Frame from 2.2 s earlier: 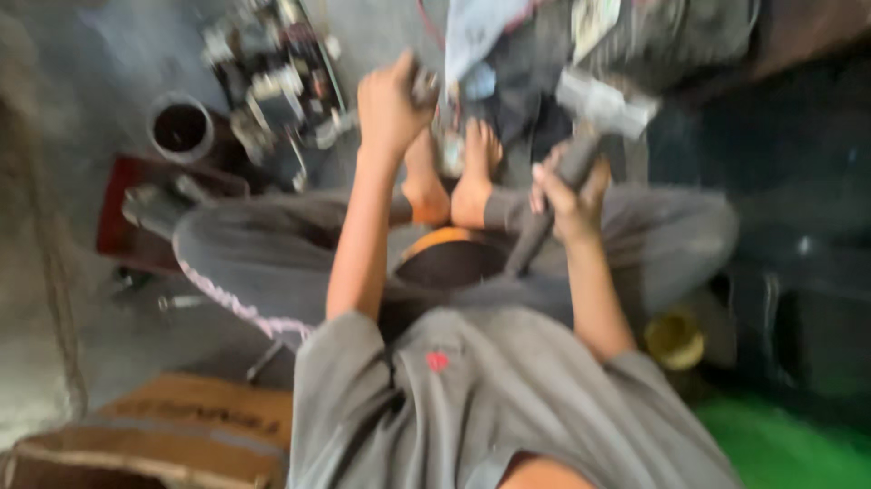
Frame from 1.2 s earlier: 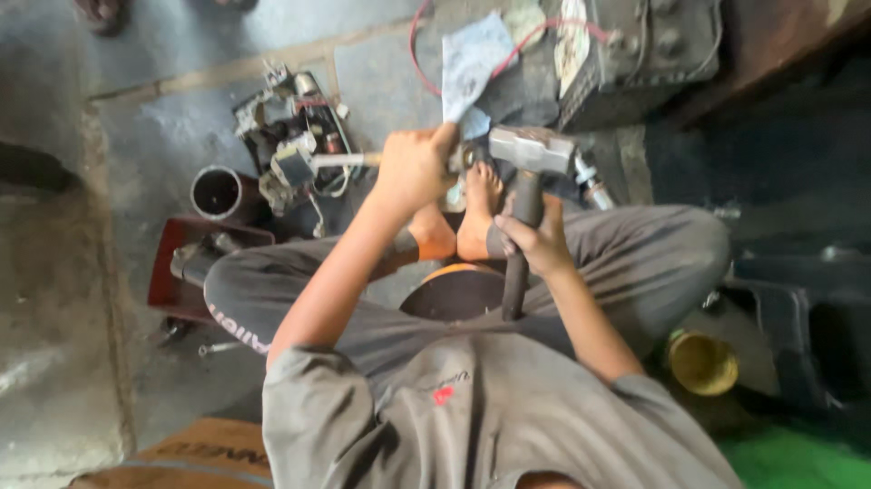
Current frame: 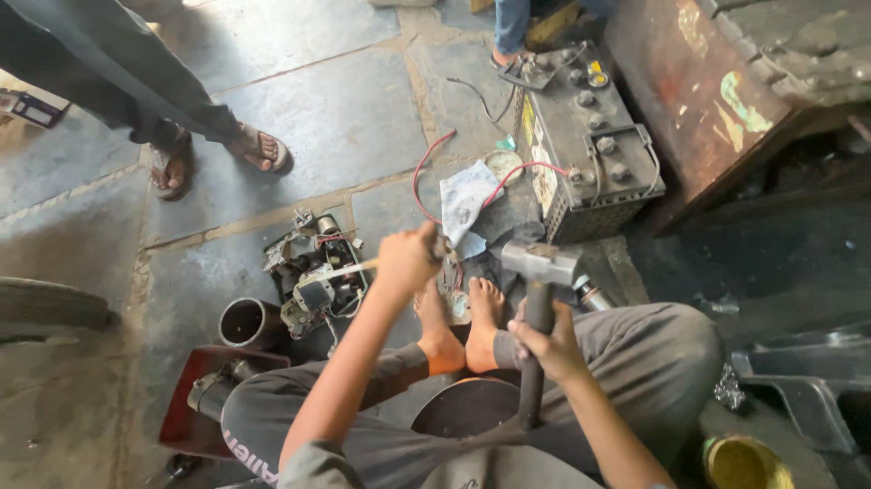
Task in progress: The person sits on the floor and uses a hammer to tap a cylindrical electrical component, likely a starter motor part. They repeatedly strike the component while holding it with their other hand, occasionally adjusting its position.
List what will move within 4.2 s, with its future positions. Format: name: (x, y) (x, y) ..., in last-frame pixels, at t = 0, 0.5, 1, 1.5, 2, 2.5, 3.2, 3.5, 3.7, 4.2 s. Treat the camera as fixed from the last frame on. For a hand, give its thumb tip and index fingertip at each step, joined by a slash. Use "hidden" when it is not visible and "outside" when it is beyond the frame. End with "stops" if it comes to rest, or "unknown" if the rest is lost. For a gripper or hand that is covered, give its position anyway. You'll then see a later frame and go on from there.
steel-headed hammer with dark handle: (538, 319) (527, 322) (513, 325) (510, 326) (510, 319) (578, 310) (537, 333) stops
cylindrical metal-capped driver with long shaft: (401, 257) (431, 262) (426, 276) (412, 276) (437, 277) stops
left hand: (446, 256)/(437, 242) (464, 259)/(454, 244) (452, 278)/(441, 268) (445, 278)/(435, 266) (460, 277)/(450, 267) (450, 279)/(439, 267) (454, 275)/(442, 272) (457, 273)/(441, 269) (452, 267)/(434, 264) (450, 271)/(442, 270)
right hand: (508, 324)/(517, 321) (509, 329)/(520, 326) (496, 334)/(505, 327) (487, 339)/(495, 333) (491, 331)/(497, 321) (564, 293)/(571, 297) (533, 296)/(536, 310) stops

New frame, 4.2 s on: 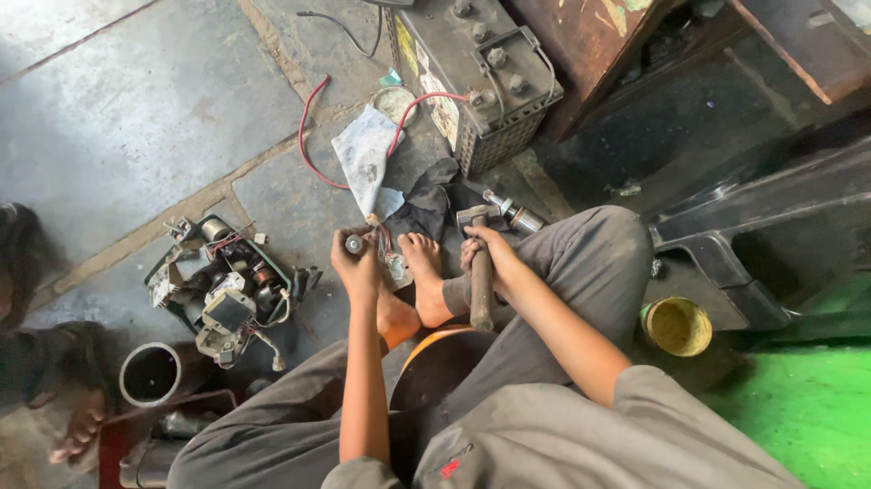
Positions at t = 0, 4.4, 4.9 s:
steel-headed hammer with dark handle: (480, 262) (492, 279) (481, 255)
cylindrical metal-capped driver with long shaft: (355, 246) (319, 269) (351, 249)
left hand: (373, 234)/(364, 235) (307, 252)/(303, 255) (356, 237)/(350, 232)
right hand: (467, 226)/(474, 240) (468, 237)/(480, 258) (458, 231)/(467, 240)

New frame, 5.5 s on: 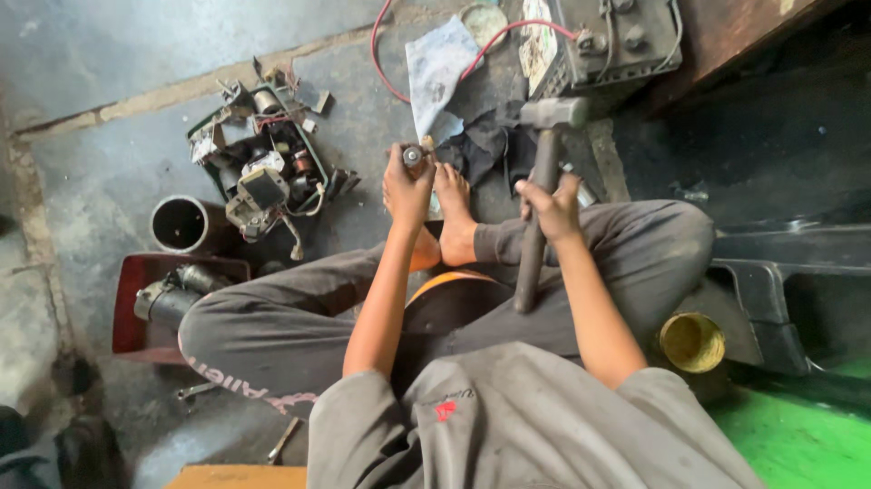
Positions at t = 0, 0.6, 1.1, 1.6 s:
steel-headed hammer with dark handle: (543, 183) (548, 185) (565, 187) (547, 179)
cylindrical metal-capped driver with long shaft: (412, 158) (387, 197) (394, 189) (406, 179)
left hand: (430, 155)/(415, 152) (406, 190)/(395, 189) (413, 181)/(405, 178) (423, 173)/(411, 169)
right hand: (523, 182)/(532, 185) (535, 181)/(553, 182) (561, 168)/(583, 174) (515, 193)/(534, 185)

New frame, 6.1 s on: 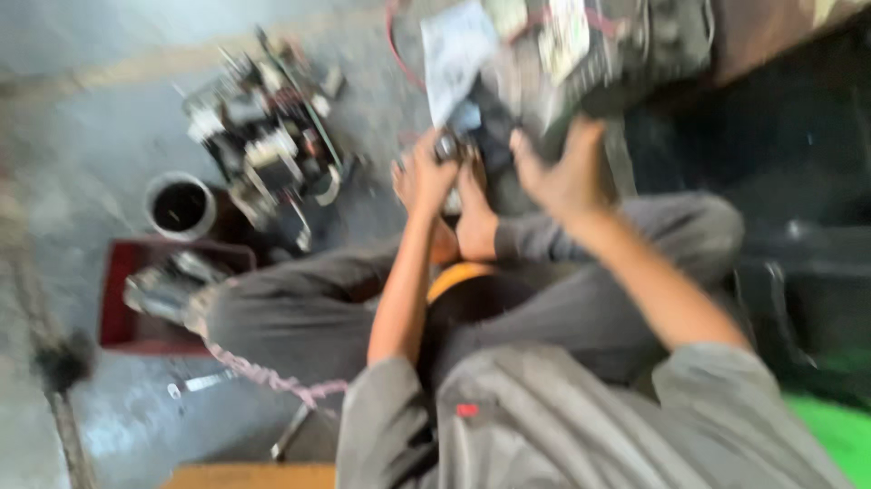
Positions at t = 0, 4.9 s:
steel-headed hammer with dark handle: (555, 143) (545, 218)
right hand: (513, 144)/(527, 119) (512, 230)/(534, 197)

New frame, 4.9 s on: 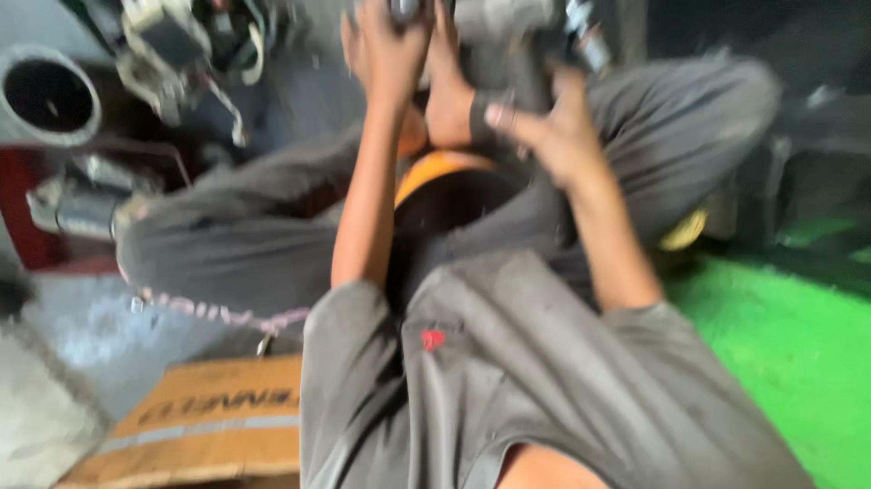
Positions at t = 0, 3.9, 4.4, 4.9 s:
steel-headed hammer with dark handle: (535, 95) (538, 60) (572, 108) (585, 88)
right hand: (493, 112)/(523, 63) (507, 89)/(510, 54) (532, 74)/(535, 79) (566, 13)/(565, 15)

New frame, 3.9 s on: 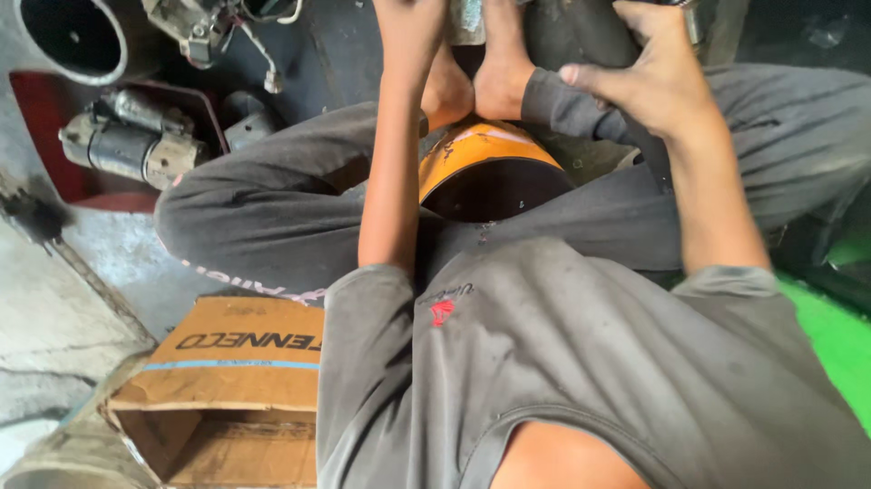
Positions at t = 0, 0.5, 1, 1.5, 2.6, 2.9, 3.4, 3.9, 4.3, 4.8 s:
steel-headed hammer with dark handle: (615, 48) (640, 101) (659, 73) (547, 59) (543, 63) (545, 60) (547, 64) stops
right hand: (573, 77)/(584, 33) (602, 55)/(605, 61) outside (521, 20)/(524, 27) (511, 32)/(519, 44) stops

